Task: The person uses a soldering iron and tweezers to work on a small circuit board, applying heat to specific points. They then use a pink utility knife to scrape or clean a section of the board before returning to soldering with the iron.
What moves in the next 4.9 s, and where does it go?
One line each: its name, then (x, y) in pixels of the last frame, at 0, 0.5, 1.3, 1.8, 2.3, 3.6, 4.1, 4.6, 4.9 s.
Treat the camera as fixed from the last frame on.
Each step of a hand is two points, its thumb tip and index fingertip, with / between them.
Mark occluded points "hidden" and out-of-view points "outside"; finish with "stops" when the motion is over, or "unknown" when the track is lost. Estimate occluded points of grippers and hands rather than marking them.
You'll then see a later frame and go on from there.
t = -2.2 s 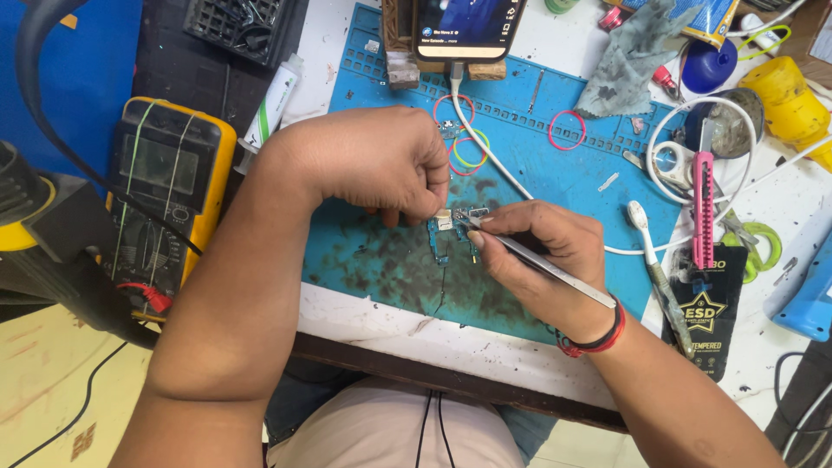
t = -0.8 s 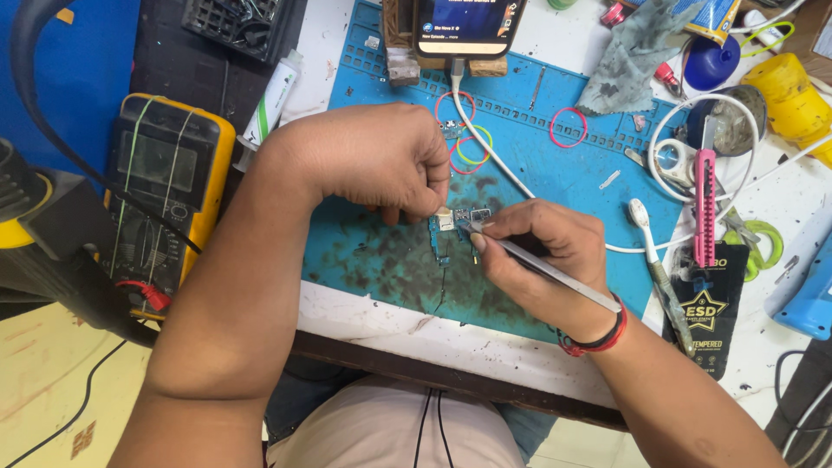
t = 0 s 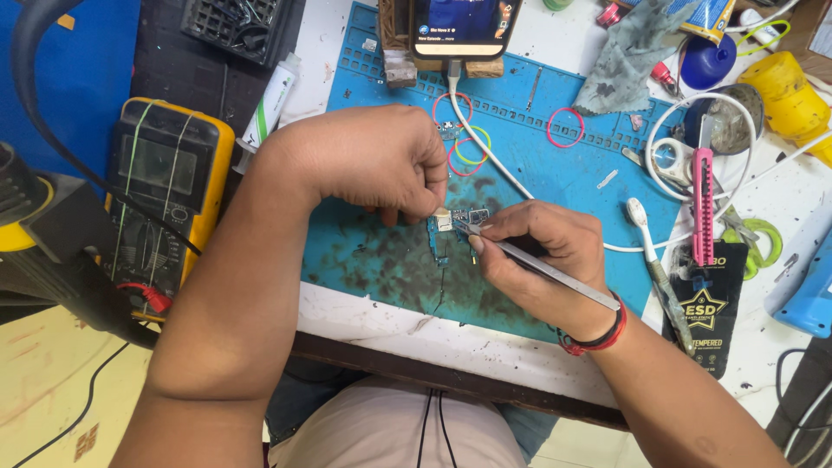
metal tweezers: (541, 265) (543, 266) (543, 265) (546, 263) (545, 261) (545, 261) (583, 208) (608, 215) (609, 167)
left hand: (427, 209)/(422, 211) (430, 210)/(421, 210) (428, 209)/(420, 209) (428, 208)/(423, 210) (427, 208)/(422, 210) (427, 208)/(422, 210) (492, 200)/(494, 182) (506, 185)/(486, 165) (488, 173)/(433, 158)
right hand: (479, 245)/(491, 236) (481, 245)/(493, 239) (482, 243)/(494, 240) (483, 239)/(497, 237) (481, 240)/(494, 236) (482, 239)/(497, 234) (552, 187)/(562, 180) (575, 183)/(565, 185) (563, 163)/(601, 118)

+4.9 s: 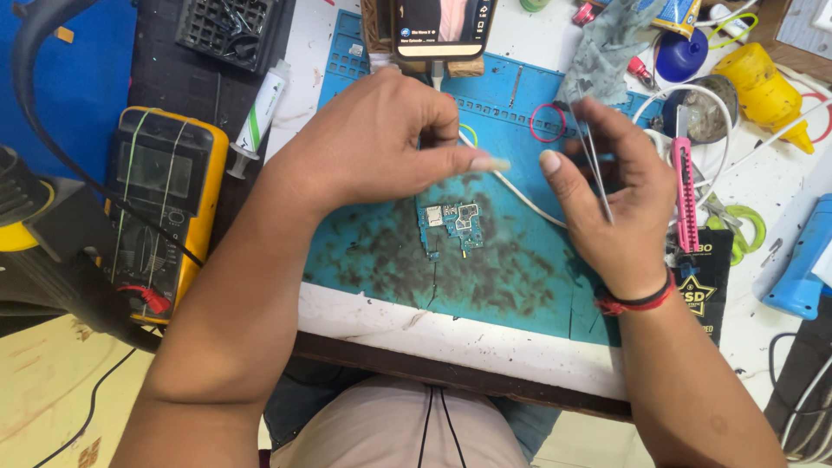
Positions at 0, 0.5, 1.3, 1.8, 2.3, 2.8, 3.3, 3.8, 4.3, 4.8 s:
metal tweezers: (591, 161) (561, 104) stops
white toothbrush: (650, 265) (659, 267) (468, 206) (460, 209) (456, 214) (459, 212) (489, 218) (469, 228) (455, 225) (454, 228)
small blue circuit board: (450, 220) (450, 220) (449, 216) (453, 202) (457, 204) (465, 204) (467, 221) (462, 214) stops
left hand: (476, 170)/(423, 158) (423, 198)/(425, 176) (420, 231)/(411, 193) (432, 245)/(419, 201) (425, 218)/(458, 170) (426, 223)/(453, 173) (417, 237)/(430, 182) (449, 207)/(458, 183) (446, 205)/(456, 182) (450, 211)/(457, 183)
right hand: (548, 159)/(582, 115) (615, 212)/(659, 192) (498, 233)/(473, 200) (489, 238)/(471, 214) (490, 245)/(464, 221) (496, 236)/(476, 221) (510, 235)/(501, 220) (502, 248)/(479, 236) (496, 250)/(469, 235) (498, 252)/(471, 237)

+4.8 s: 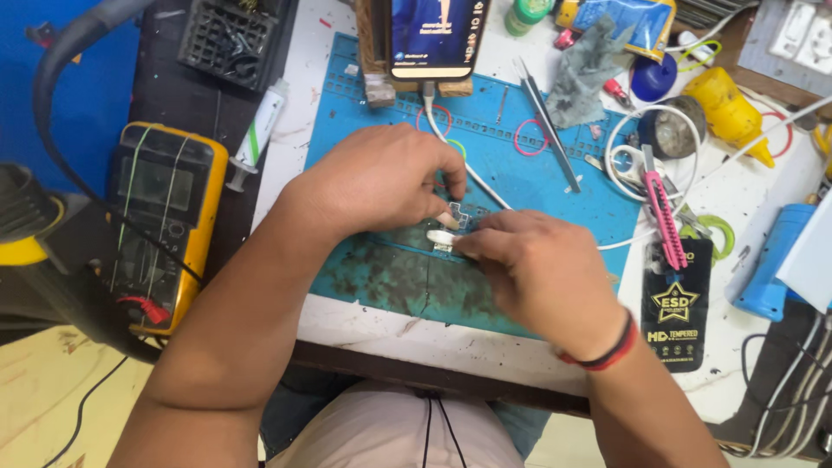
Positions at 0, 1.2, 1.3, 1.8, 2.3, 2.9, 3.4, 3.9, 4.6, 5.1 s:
white toothbrush: (451, 239) (466, 260) (459, 264) (459, 260) (444, 260) (471, 266) (455, 267) (446, 248) (566, 233) (561, 177)
pink utility knife: (664, 216) (664, 216) (664, 216) (664, 216) (664, 216) (664, 216) (664, 216) (664, 216) (664, 216) (639, 202)
small blue circuit board: (458, 226) (463, 231) (462, 232) (463, 230) (460, 229) (457, 233) (453, 232) (457, 230) (456, 238) (471, 239)
left hand: (446, 223)/(452, 197) (449, 226)/(452, 198) (450, 227)/(451, 199) (450, 226)/(451, 198) (448, 228)/(449, 200) (449, 232)/(451, 200) (444, 227)/(447, 201) (445, 226)/(446, 199) (446, 227)/(443, 200) (481, 275)/(485, 209)
right hand: (492, 262)/(466, 248) (503, 277)/(484, 271) (499, 283)/(479, 274) (496, 275)/(479, 268) (480, 275)/(465, 267) (482, 284)/(482, 265) (479, 275)/(460, 254) (477, 268)/(456, 255) (540, 224)/(529, 208) (637, 205)/(673, 198)

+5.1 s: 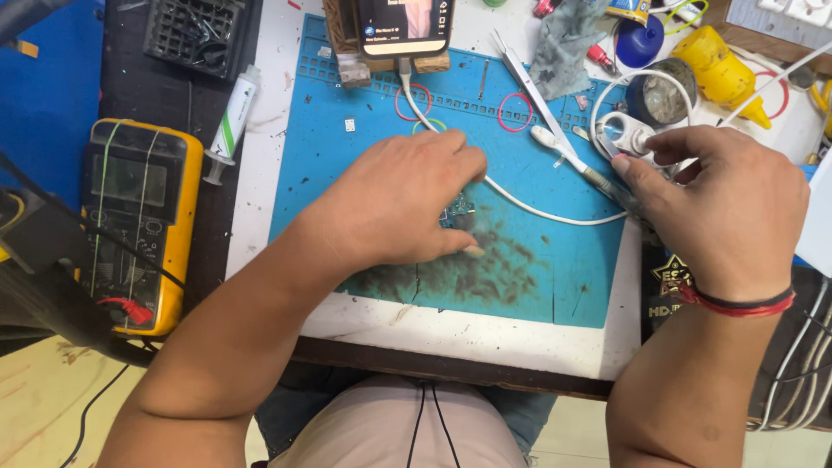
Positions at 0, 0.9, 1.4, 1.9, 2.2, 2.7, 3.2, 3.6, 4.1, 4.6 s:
pink utility knife: (624, 161) (556, 170) (549, 160) (540, 178) (516, 199) (517, 206) (523, 230) (518, 241) (522, 224) (512, 230)
small blue circuit board: (455, 212) (401, 196) (406, 208) (406, 207) (405, 212) (414, 199) stops
left hand: (468, 249)/(466, 180) (399, 222)/(408, 166) (403, 211)/(384, 170) (412, 216)/(373, 186) (403, 184)/(388, 168) (405, 205)/(395, 165) stops
right hand: (623, 166)/(661, 155) (536, 171)/(524, 146) (553, 177)/(536, 161) (565, 185)/(559, 173) (546, 177)/(526, 151) (470, 205)/(475, 188) (467, 213)/(468, 196) (466, 209)/(459, 192) (457, 208)/(460, 196) (449, 210)/(454, 200)

